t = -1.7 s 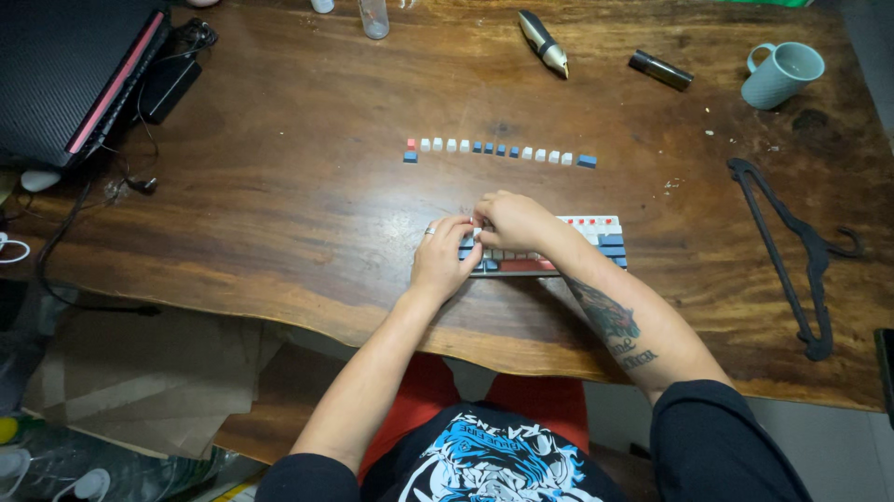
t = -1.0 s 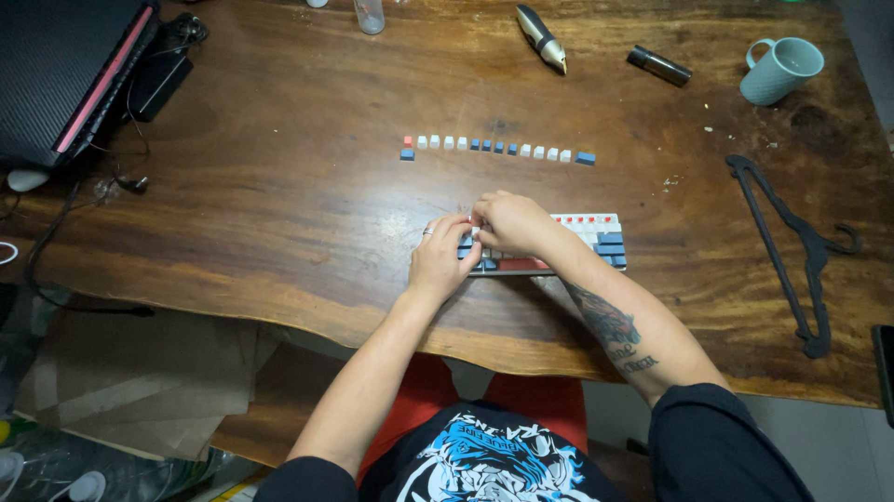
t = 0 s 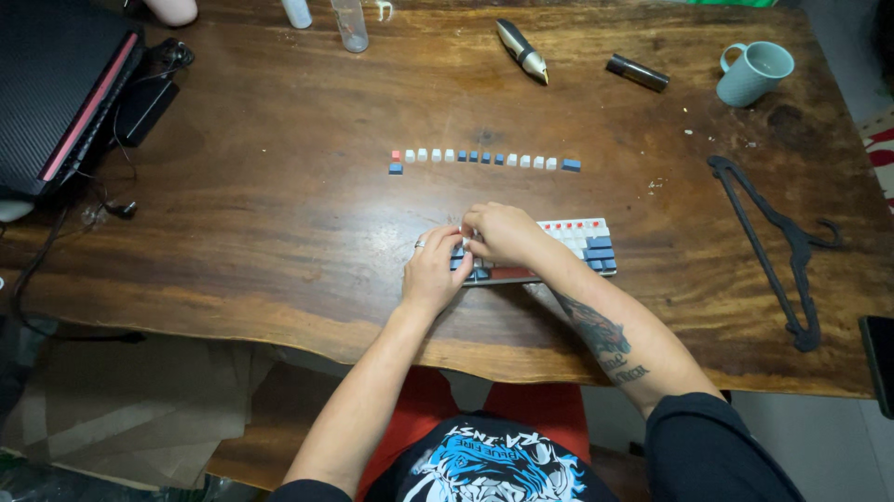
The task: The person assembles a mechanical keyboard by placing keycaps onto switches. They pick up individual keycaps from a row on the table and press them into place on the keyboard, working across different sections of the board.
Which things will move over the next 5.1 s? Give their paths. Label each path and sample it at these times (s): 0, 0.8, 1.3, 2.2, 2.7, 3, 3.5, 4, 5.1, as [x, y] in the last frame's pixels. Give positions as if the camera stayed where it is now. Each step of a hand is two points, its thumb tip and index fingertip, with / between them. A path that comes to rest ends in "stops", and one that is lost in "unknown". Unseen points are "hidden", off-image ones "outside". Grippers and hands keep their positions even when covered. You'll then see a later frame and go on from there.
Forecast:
white keycap: [467, 241] [468, 240] [467, 240] [469, 246] [468, 243] [469, 244] [470, 245] [466, 236] [409, 180]
left hand: [469, 255]/[461, 238] [469, 252]/[462, 234] [470, 252]/[461, 236] [473, 257]/[460, 233] [471, 259]/[462, 241] [472, 261]/[462, 243] [472, 261]/[464, 246] [471, 262]/[458, 234] [407, 221]/[397, 209]
right hand: [469, 243]/[470, 233] [469, 239]/[470, 231] [470, 240]/[471, 231] [476, 253]/[471, 236] [471, 250]/[473, 239] [471, 251]/[473, 240] [471, 250]/[475, 237] [472, 237]/[476, 228] [416, 186]/[419, 178]

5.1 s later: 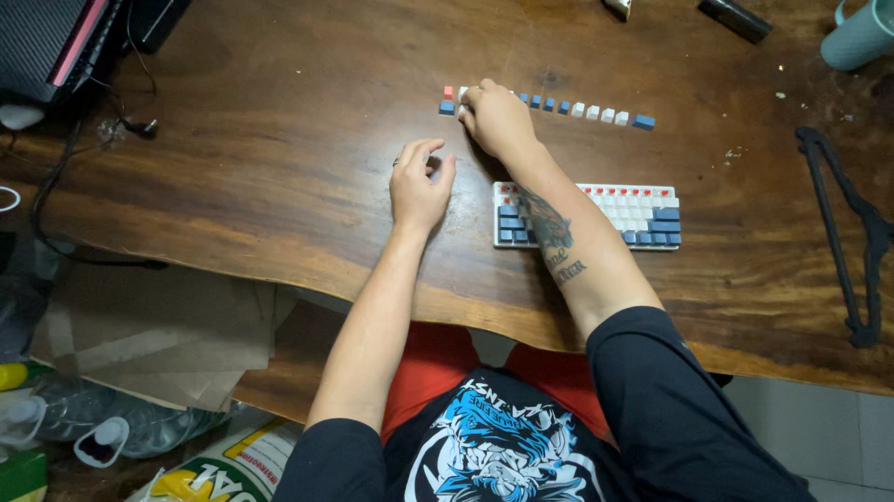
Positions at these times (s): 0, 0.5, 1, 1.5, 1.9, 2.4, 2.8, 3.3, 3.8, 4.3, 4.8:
compact mechanical keyboard: [587, 216] [587, 216] [578, 225] stops
white keycap: [462, 110] [466, 145] stops
left hand: [453, 158]/[442, 142] [457, 161]/[451, 148] [524, 244]/[523, 218] [516, 244]/[505, 210] [515, 247]/[516, 220] stops
right hand: [463, 115]/[467, 105] [524, 132]/[533, 130] [566, 202]/[570, 186] [530, 228]/[529, 208] [523, 223]/[521, 207] [524, 215]/[525, 205] stops

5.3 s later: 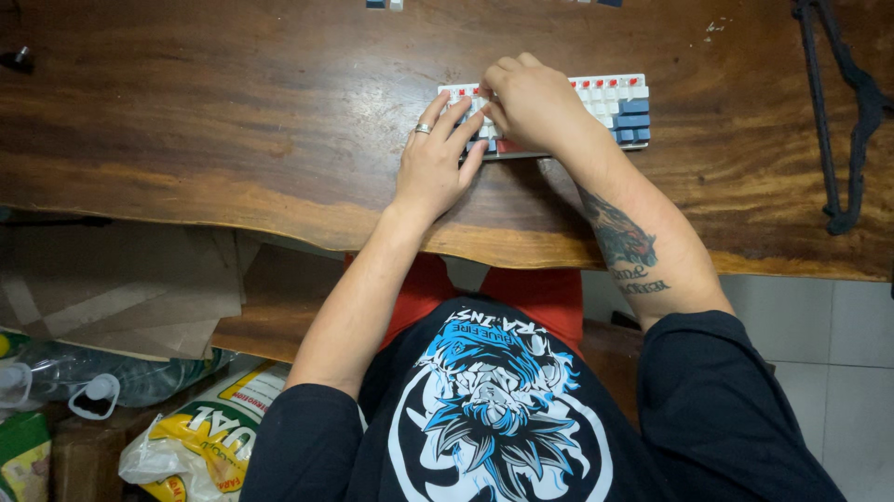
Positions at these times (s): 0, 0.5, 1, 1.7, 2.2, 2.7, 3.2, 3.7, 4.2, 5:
compact mechanical keyboard: [545, 117] [544, 119] [544, 118] [542, 117] [545, 114] [535, 131] [503, 161] [509, 164] [510, 163] [523, 158]
white keycap: [483, 105] [482, 106] [482, 105] [449, 150] stops
left hand: [482, 145]/[480, 117] [483, 146]/[479, 118] [483, 146]/[479, 117] [482, 145]/[478, 119] [489, 138]/[474, 92] [469, 175]/[459, 73] [448, 204]/[407, 126] [455, 215]/[414, 128] [455, 213]/[417, 130] [455, 173]/[451, 135]
right hand: [491, 104]/[492, 93] [490, 104]/[492, 92] [489, 104]/[494, 91] [493, 82]/[499, 76] [489, 137]/[496, 83] [495, 177]/[493, 89] [460, 205]/[452, 124] [449, 174]/[451, 146] [462, 176]/[452, 146] [493, 205]/[488, 120]

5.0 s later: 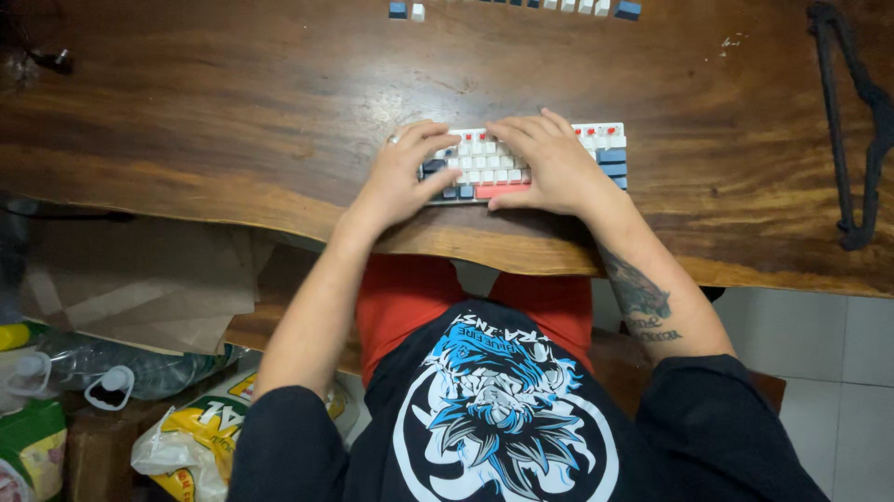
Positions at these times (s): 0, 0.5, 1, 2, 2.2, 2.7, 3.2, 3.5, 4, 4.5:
compact mechanical keyboard: [524, 163] [523, 162] [524, 161] [521, 164] [521, 164] [521, 164] [521, 164] [521, 164] [527, 138] [535, 162]
white keycap: [464, 149] [462, 147] [463, 145] [441, 86] [445, 36] outside outside outside stops
left hand: [457, 177]/[454, 139] [456, 162]/[458, 143] [459, 158]/[457, 143] [436, 82]/[421, 56] [425, 59]/[416, 23] [420, 50]/[425, 11] [421, 46]/[422, 1] [421, 66]/[418, 22] [460, 158]/[429, 100] [470, 208]/[446, 119]
right hand: [493, 209]/[490, 125] [489, 207]/[488, 125] [490, 205]/[490, 125] [452, 92]/[455, 78] [451, 48]/[456, 35] [438, 25]/[442, 6] [437, 26]/[441, 2] [451, 60]/[461, 20] [533, 106]/[535, 80] [565, 149]/[567, 131]

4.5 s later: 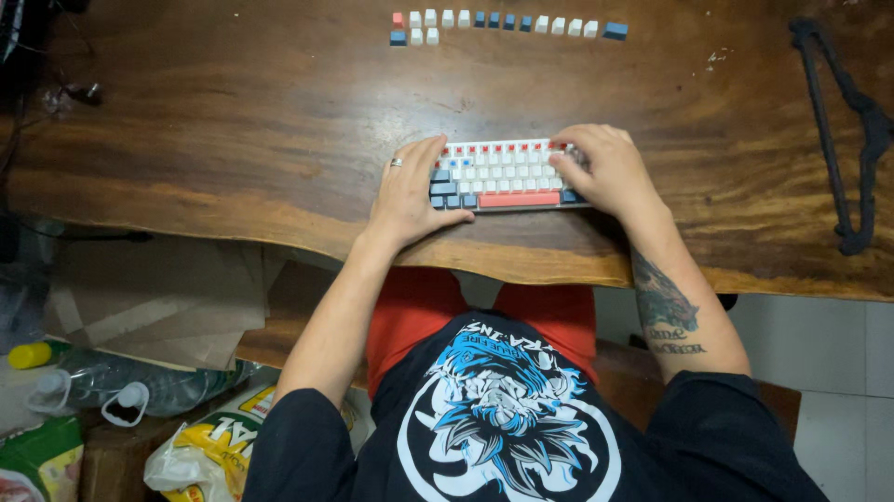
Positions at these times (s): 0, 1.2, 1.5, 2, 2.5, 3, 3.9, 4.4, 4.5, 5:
left hand: [467, 220]/[441, 138] [467, 220]/[450, 148] [468, 221]/[455, 150] [469, 221]/[466, 161] [471, 221]/[468, 160] [470, 223]/[469, 160] [421, 143]/[426, 141] [399, 135]/[427, 144] [427, 148]/[430, 151] [465, 185]/[458, 130]
right hand: [555, 162]/[556, 145] [483, 173]/[479, 155] [482, 170]/[483, 157] [479, 170]/[484, 155] [479, 168]/[486, 156] [482, 171]/[488, 158] [504, 191]/[508, 143] [495, 196]/[493, 164] [493, 209]/[490, 161] [500, 201]/[485, 132]

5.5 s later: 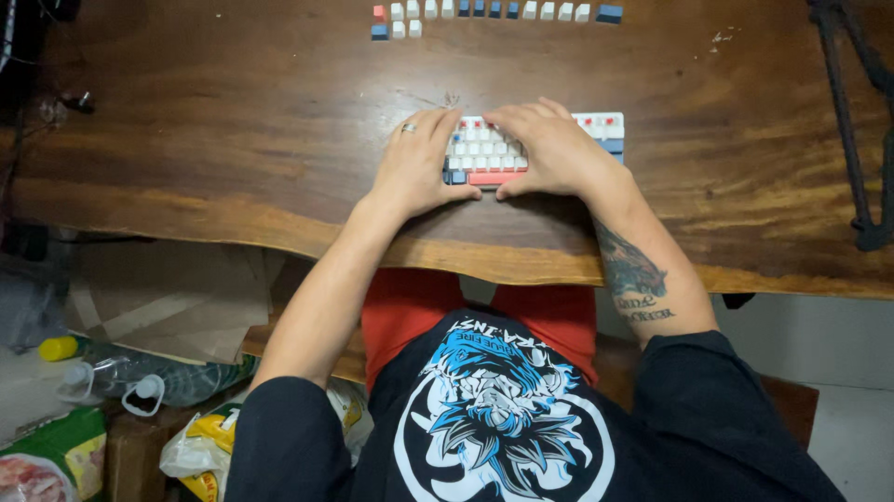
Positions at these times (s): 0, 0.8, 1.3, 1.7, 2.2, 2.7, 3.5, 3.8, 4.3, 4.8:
left hand: [475, 197]/[459, 109] [473, 149]/[470, 132] [472, 141]/[471, 129] [473, 136]/[471, 128] [475, 135]/[469, 123] stops
right hand: [503, 199]/[488, 117] [491, 192]/[491, 122] [488, 187]/[490, 120] [485, 175]/[491, 117] stops

